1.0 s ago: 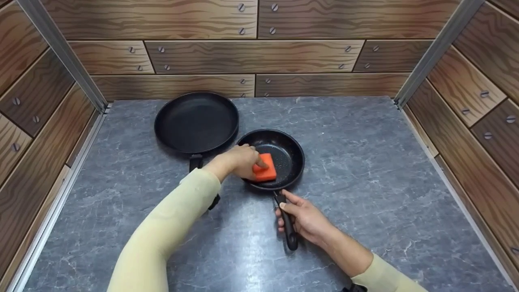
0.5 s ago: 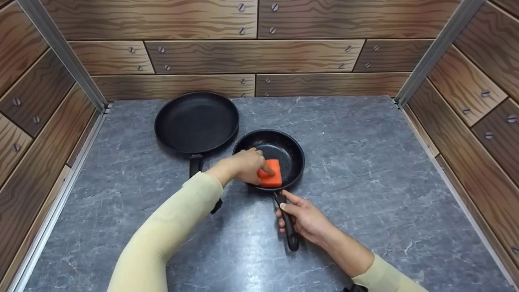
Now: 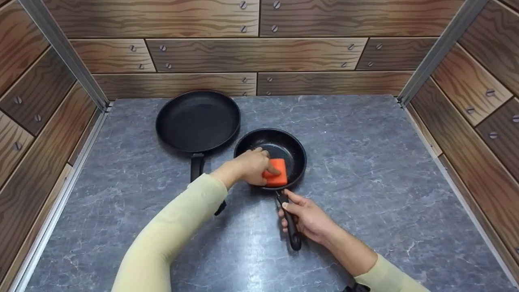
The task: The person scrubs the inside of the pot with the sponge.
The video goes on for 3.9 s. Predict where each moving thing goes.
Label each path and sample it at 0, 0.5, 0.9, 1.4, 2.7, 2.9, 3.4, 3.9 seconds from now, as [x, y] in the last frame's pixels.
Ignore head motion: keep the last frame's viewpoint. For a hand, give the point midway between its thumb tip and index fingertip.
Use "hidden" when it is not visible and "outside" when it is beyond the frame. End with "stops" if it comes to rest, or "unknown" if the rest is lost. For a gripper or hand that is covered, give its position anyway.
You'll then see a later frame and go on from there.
orange sponge: [275, 172] [281, 169] [284, 166] [284, 160] [266, 154] [266, 154] [245, 148] hidden
left hand: [280, 181] [287, 178] [290, 174] [290, 169] [275, 164] [275, 164] [254, 159] unknown

